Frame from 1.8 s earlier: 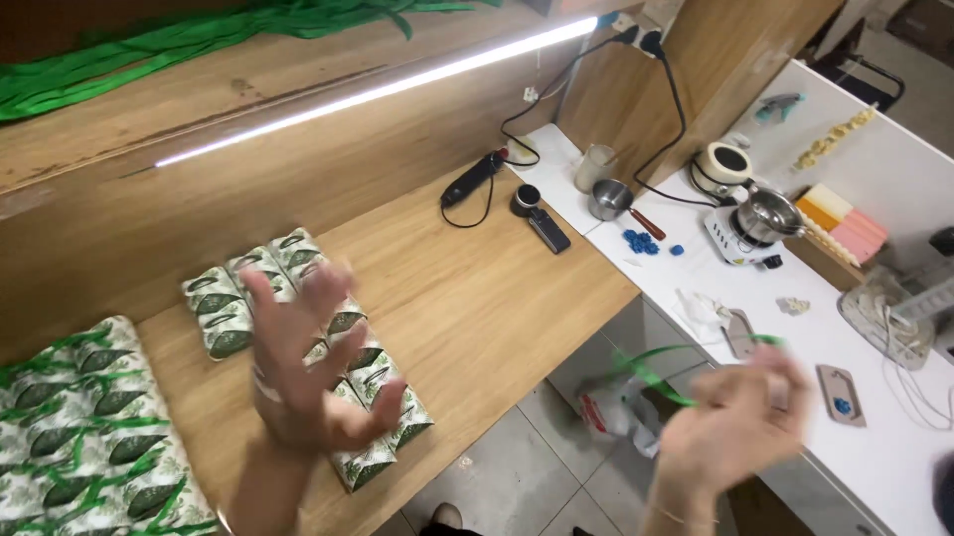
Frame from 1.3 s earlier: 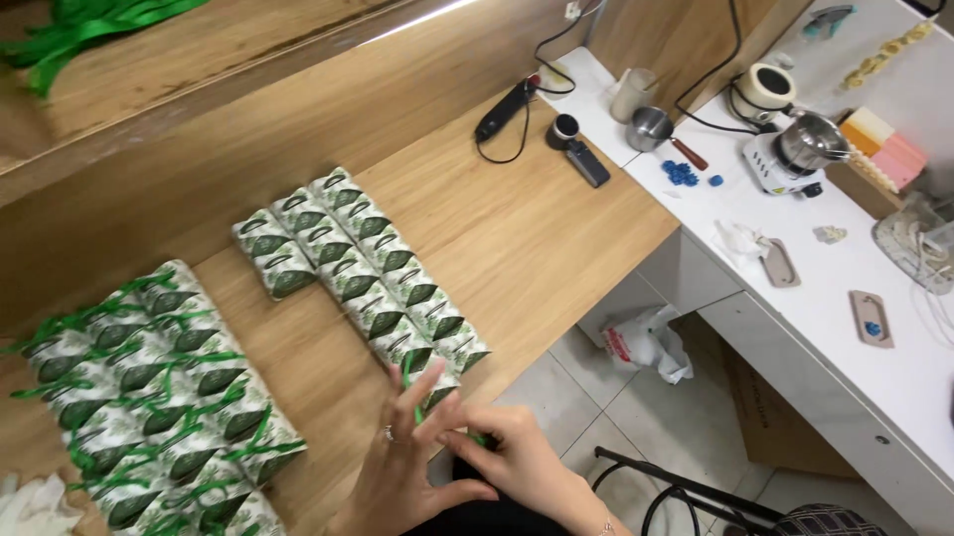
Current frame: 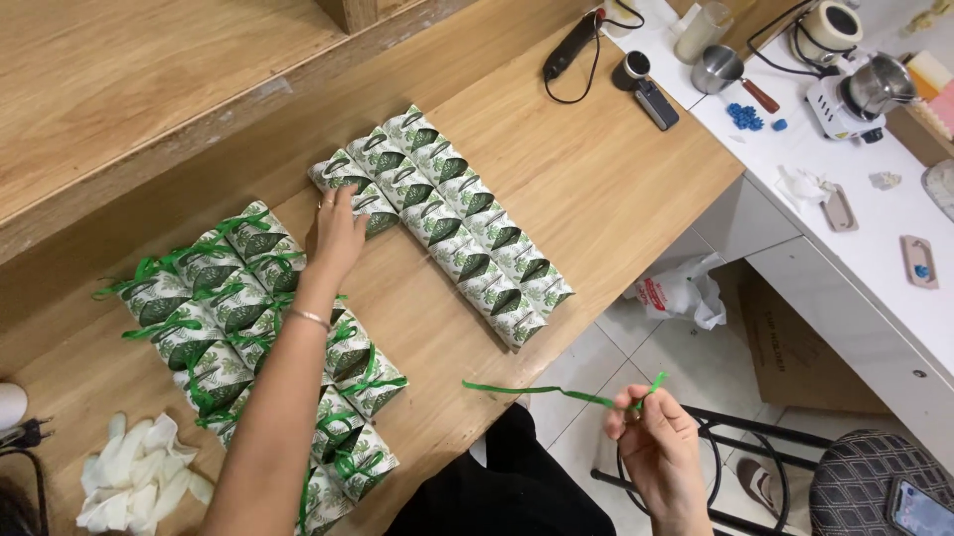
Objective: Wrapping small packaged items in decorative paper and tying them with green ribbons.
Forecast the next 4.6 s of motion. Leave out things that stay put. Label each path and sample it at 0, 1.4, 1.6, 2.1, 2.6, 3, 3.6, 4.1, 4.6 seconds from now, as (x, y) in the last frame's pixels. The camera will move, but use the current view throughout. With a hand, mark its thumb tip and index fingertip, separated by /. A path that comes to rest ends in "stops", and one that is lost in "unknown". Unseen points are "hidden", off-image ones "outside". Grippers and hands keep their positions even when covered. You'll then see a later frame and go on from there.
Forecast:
green ribbon: (574, 393) (456, 360) (460, 362) (457, 362) (450, 353) (455, 356) (463, 349) (461, 346) (451, 346)
leaf-patterned gift box: (370, 211) (456, 357) stops
left hand: (368, 219)/(356, 190) (451, 363)/(451, 346) (453, 363)/(450, 353) (450, 365)/(439, 362) (373, 329)/(372, 331) (397, 324)/(395, 319) (441, 333)/(433, 315) (465, 330)/(466, 319) (467, 344)/(456, 320)
right hand: (653, 400)/(629, 390) (465, 365)/(459, 358) (468, 368)/(459, 359) (470, 373)/(465, 358) (521, 365)/(513, 353) (528, 370)/(513, 361) (503, 322)/(494, 321) (478, 340)/(469, 334) (473, 335)/(472, 337)

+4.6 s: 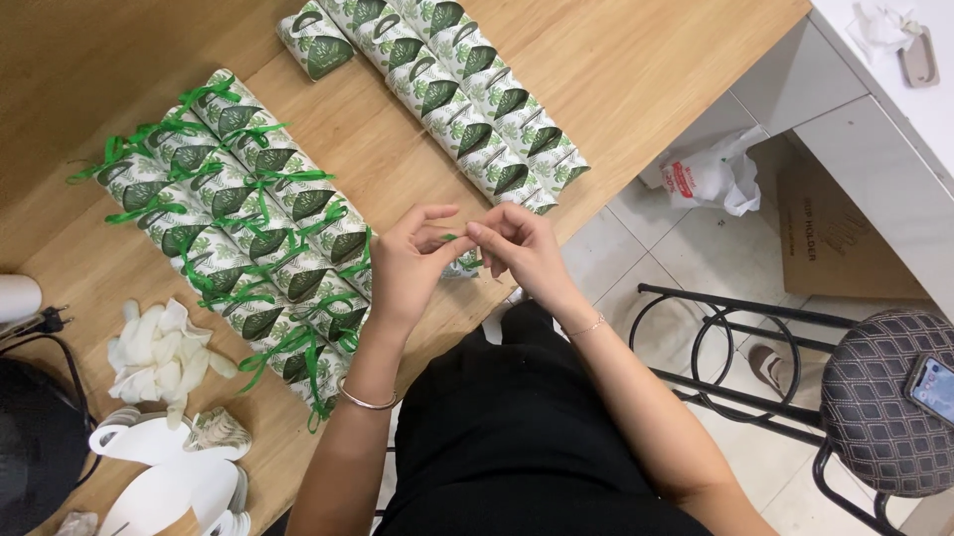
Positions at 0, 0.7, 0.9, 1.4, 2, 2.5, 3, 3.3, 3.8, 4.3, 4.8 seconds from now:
green ribbon: (452, 240) (464, 236) (461, 243) (458, 239) (453, 246) (456, 244) (458, 251) (465, 248) (468, 248) (471, 249) (481, 235)
left hand: (469, 237)/(456, 211) (458, 244)/(443, 218) (462, 254)/(452, 232) (441, 238)/(445, 243) (374, 242)/(363, 243) (316, 256)/(304, 264) (442, 264)/(423, 242) (457, 258)/(445, 253) (451, 247)/(445, 255) (445, 224)/(462, 227) (474, 241)/(468, 230)
right hand: (475, 227)/(476, 230) (481, 245)/(471, 203) (474, 254)/(459, 238) (482, 237)/(481, 234) (542, 248)/(547, 257) (568, 238)/(578, 247) (502, 259)/(502, 232) (482, 260)/(479, 237) (483, 259)/(493, 257) (495, 236)/(484, 240) (491, 239)/(490, 229)

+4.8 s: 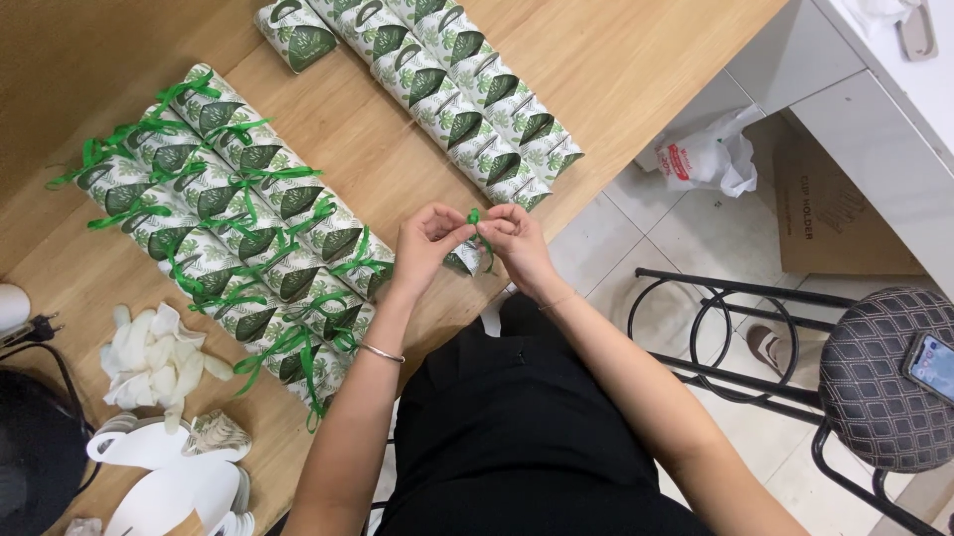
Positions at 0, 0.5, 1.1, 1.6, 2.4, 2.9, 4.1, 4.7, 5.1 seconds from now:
green ribbon: (474, 220) (471, 227) (474, 230) (470, 231) (470, 235) (446, 221) (425, 308) hidden hidden
leaf-patterned gift box: (467, 255) (467, 255) (467, 255) (467, 246) (467, 240) (446, 232) (407, 310) hidden hidden
left hand: (467, 227)/(461, 216) (469, 232)/(469, 221) (468, 231)/(465, 225) (459, 227)/(456, 230) (437, 226)/(428, 231) (466, 218)/(440, 248) (396, 329)/(395, 316) (502, 185)/(474, 93) outside
right hand: (485, 225)/(483, 214) (475, 230)/(473, 223) (480, 234)/(475, 223) (488, 229)/(496, 229) (508, 241)/(515, 243) (539, 270)/(537, 268) (519, 303)/(517, 296) outside outside

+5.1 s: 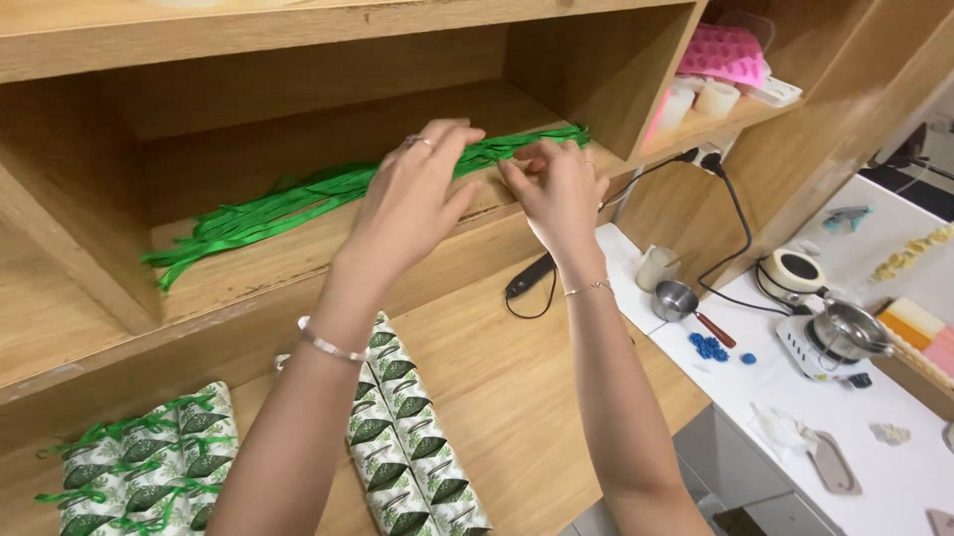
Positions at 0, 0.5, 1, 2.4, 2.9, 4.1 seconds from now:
green ribbon: (514, 161) (604, 156) (629, 421) outside (371, 483) (313, 489)
leaf-patterned gift box: (283, 362) (283, 362) (283, 362) (300, 313) (315, 424) (296, 495)
right hand: (504, 167)/(522, 163) (696, 155)/(687, 164) (625, 368)/(631, 367) (428, 517)/(423, 515) (376, 472)/(382, 472) (368, 491)/(367, 484)

